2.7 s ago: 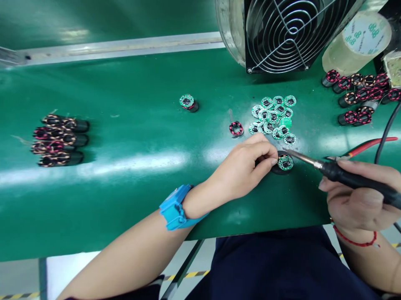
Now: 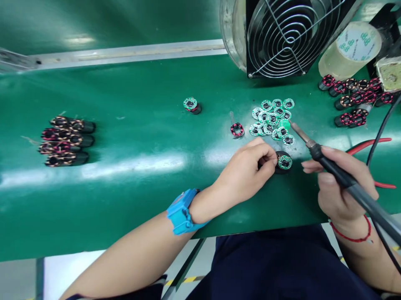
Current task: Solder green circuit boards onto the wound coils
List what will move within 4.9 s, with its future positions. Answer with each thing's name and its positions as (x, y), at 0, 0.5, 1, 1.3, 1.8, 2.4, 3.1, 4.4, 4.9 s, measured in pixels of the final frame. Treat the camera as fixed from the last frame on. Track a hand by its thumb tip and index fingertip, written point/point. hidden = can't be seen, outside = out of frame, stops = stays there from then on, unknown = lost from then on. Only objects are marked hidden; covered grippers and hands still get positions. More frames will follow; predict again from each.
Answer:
soldering iron: (338, 172) (337, 180) (340, 167) (305, 167) (318, 169) (326, 171) (306, 175) (329, 168) (332, 178)
round green circuit board: (284, 162) (281, 160) (281, 161) (278, 164) hidden hidden hidden hidden outside
wound coil on black base: (277, 162) (275, 161) (274, 161) (273, 163) (280, 164) (287, 169) (275, 180) hidden outside
left hand: (269, 162)/(275, 169) (269, 161)/(273, 169) (269, 161)/(273, 168) (270, 161)/(274, 168) (284, 170)/(289, 161) (291, 166)/(294, 157) (282, 166)/(288, 159) (212, 21)/(207, 9) (235, 145)/(240, 130)
right hand: (315, 177)/(325, 151) (341, 194)/(328, 171) (321, 175)/(333, 148) (282, 171)/(284, 147) (292, 171)/(296, 154) (296, 179)/(305, 167) (284, 179)/(284, 164) (309, 165)/(309, 149) (307, 174)/(306, 160)

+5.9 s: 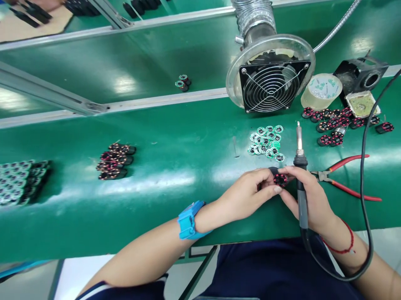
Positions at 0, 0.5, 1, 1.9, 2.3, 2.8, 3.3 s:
soldering iron: (301, 182) (292, 186) (288, 179) (304, 178) (305, 180) (323, 170) (291, 174)
red wound coil: (280, 179) (276, 183) (274, 176) (273, 179) (273, 179) (273, 175) (267, 177)
round green circuit board: hidden hidden (252, 151) (269, 166) (275, 171) (297, 170) (270, 177)
left hand: (280, 187)/(269, 194) (265, 171)/(259, 184) (249, 154)/(249, 151) (271, 171)/(267, 170) (276, 171)/(276, 165) (270, 186)/(280, 169) (259, 181)/(276, 172)
right hand: (280, 189)/(282, 170) (277, 190)/(271, 175) (275, 181)/(269, 168) (283, 186)/(284, 165) (284, 186)/(282, 169) (293, 179)/(303, 153) (274, 185)/(274, 160)

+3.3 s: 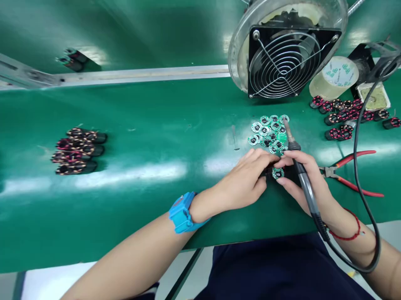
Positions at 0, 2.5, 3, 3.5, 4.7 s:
soldering iron: (302, 171) hidden hidden (326, 176) (355, 150)
left hand: (263, 176)/(281, 167) (271, 169)/(271, 176) (271, 169)/(271, 174) (270, 168)/(271, 174) (273, 172)/(274, 176)

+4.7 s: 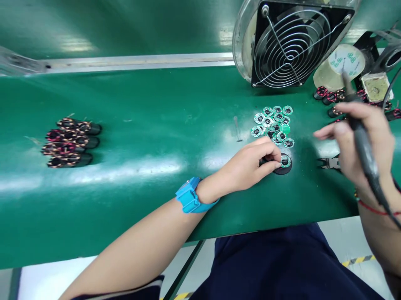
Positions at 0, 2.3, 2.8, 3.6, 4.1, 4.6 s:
soldering iron: (362, 137) hidden hidden (296, 164) (298, 163) (300, 166)
left hand: (277, 164)/(277, 167) (270, 159)/(274, 166) (269, 159)/(273, 164) (269, 159)/(273, 163) (274, 173)/(271, 169) (275, 163)/(277, 170)

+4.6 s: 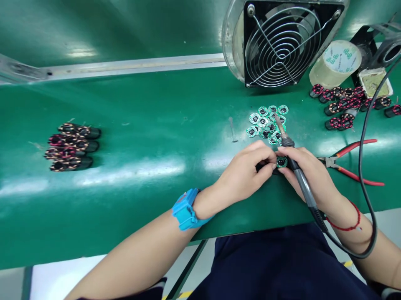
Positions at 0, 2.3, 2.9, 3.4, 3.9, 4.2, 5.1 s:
soldering iron: (296, 167) (332, 158) (328, 164) (324, 170) (326, 171) (322, 154) (309, 163)
round green circuit board: (282, 162) (283, 162) (283, 162) (283, 162) (283, 162) (283, 162) (290, 164)
left hand: (271, 163)/(273, 170) (269, 162)/(273, 167) (268, 161)/(274, 166) (268, 161)/(272, 167) (268, 161)/(272, 168) (268, 161)/(272, 166) (283, 169)/(286, 162)
right hand: (282, 169)/(275, 152) (315, 168)/(323, 142) unknown

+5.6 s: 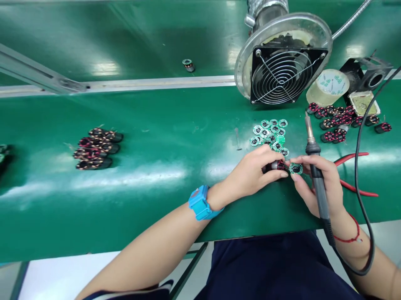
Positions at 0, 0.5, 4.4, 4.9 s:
soldering iron: (316, 173) (307, 179) hidden (292, 175)
red wound coil: (278, 166) (283, 179) hidden hidden
round green circuit board: (296, 168) (287, 178) hidden hidden
copper and red wound coil: hidden hidden (196, 182) (270, 183)
left hand: (286, 174)/(287, 166) (287, 170)/(296, 169) (197, 192)/(195, 185) (272, 191)/(271, 192)
right hand: (292, 178)/(299, 162) (286, 184)/(286, 172) unknown

